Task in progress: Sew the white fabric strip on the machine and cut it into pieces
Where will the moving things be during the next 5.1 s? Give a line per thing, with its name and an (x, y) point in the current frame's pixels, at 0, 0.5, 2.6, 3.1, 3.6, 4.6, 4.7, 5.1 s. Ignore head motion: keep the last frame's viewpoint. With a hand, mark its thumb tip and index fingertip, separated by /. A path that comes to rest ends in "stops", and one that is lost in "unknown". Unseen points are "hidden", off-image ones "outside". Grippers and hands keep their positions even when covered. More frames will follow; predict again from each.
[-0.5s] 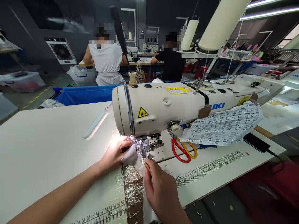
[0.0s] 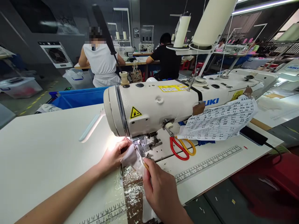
white fabric strip: (134, 159) (133, 159) (145, 173) (151, 195) (145, 196) (139, 190) (139, 190) (135, 191)
wooden-handled awl: (145, 164) (144, 164) hidden hidden hidden (152, 174) (152, 174) (144, 179)
left hand: (135, 148)/(132, 154) (135, 149)/(132, 153) (127, 159)/(139, 152) (131, 156)/(138, 151) (130, 155)/(137, 152) (129, 158)/(136, 155) (130, 157)/(136, 154) (130, 156)/(134, 154)

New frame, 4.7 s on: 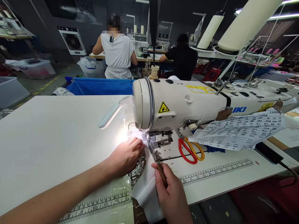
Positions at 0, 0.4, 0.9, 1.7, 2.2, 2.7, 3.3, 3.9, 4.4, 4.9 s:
white fabric strip: (147, 184) (143, 183) (135, 172) (141, 165) (141, 166) (142, 166) (141, 165) (140, 166) (141, 174) (147, 188)
wooden-handled awl: (161, 170) (154, 174) (145, 186) (154, 160) (152, 160) (152, 158) (152, 159) (153, 160) (155, 170) (163, 197)
left hand: (140, 150)/(145, 149) (140, 150)/(143, 148) (139, 143)/(142, 145) (142, 140)/(143, 144) (145, 142)/(144, 145) unknown
right hand: (157, 170)/(151, 169) (153, 175)/(146, 167) (147, 190)/(139, 178) (158, 165)/(152, 156) (157, 164)/(151, 155) (158, 166)/(151, 155) (158, 165)/(151, 156) (158, 165)/(151, 156) (160, 177)/(154, 166) (168, 208)/(160, 188)

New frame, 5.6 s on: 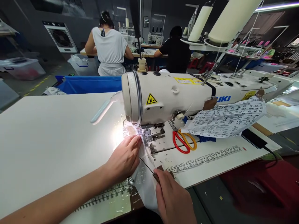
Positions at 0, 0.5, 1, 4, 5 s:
white fabric strip: (146, 177) (145, 176) (142, 168) (144, 151) (137, 144)
wooden-handled awl: (155, 175) (150, 169) (145, 163) hidden (142, 148)
left hand: (137, 154)/(144, 141) (138, 159)/(144, 144) (137, 156)/(143, 143) (139, 153)/(141, 148) (133, 147)/(138, 143)
right hand: (161, 182)/(152, 170) (159, 176)/(148, 165) (154, 168)/(144, 160) unknown

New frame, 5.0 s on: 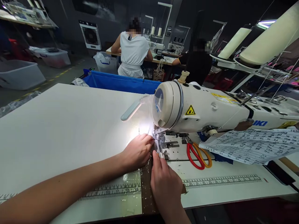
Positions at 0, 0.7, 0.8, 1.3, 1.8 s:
white fabric strip: (152, 148) (151, 132) (151, 133) (150, 130) (149, 127)
red and yellow scissors: (197, 154) (197, 154) (197, 154) (197, 154) (183, 150)
left hand: (148, 149)/(152, 148) (156, 131)/(151, 134) (152, 131)/(148, 133) (153, 128)/(152, 131) (149, 127)/(151, 130)
right hand: (160, 165)/(155, 152) (199, 162)/(190, 147) (195, 158)/(188, 144) (207, 161)/(197, 146) (188, 149)/(188, 147)

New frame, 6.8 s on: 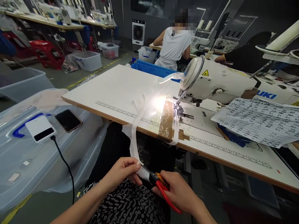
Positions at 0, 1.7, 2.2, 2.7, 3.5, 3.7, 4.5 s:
white fabric strip: (135, 128) (134, 134) (150, 129) (141, 126) (143, 122) stops
red and yellow scissors: (161, 186) (151, 186) (165, 192) (177, 197) (150, 165) (149, 164) (146, 163)
left hand: (144, 164)/(141, 173) (148, 109)/(150, 105) (154, 89)/(152, 93) (129, 146)/(129, 151) (133, 148)/(132, 156) stops
right hand: (151, 186)/(167, 188) (143, 188)/(146, 188) unknown

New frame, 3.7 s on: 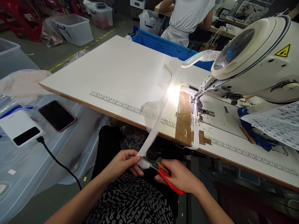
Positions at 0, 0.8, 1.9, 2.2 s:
white fabric strip: (154, 121) (154, 119) (143, 109) (132, 119)
red and yellow scissors: (164, 174) (159, 170) (184, 190) (173, 185)
left hand: (144, 156)/(141, 163) (144, 156)/(140, 163) (122, 148)/(120, 149) (148, 166)/(148, 168)
right hand: (154, 177)/(168, 176) (149, 171)/(161, 171) (171, 182)/(179, 190) (161, 180)/(171, 186)

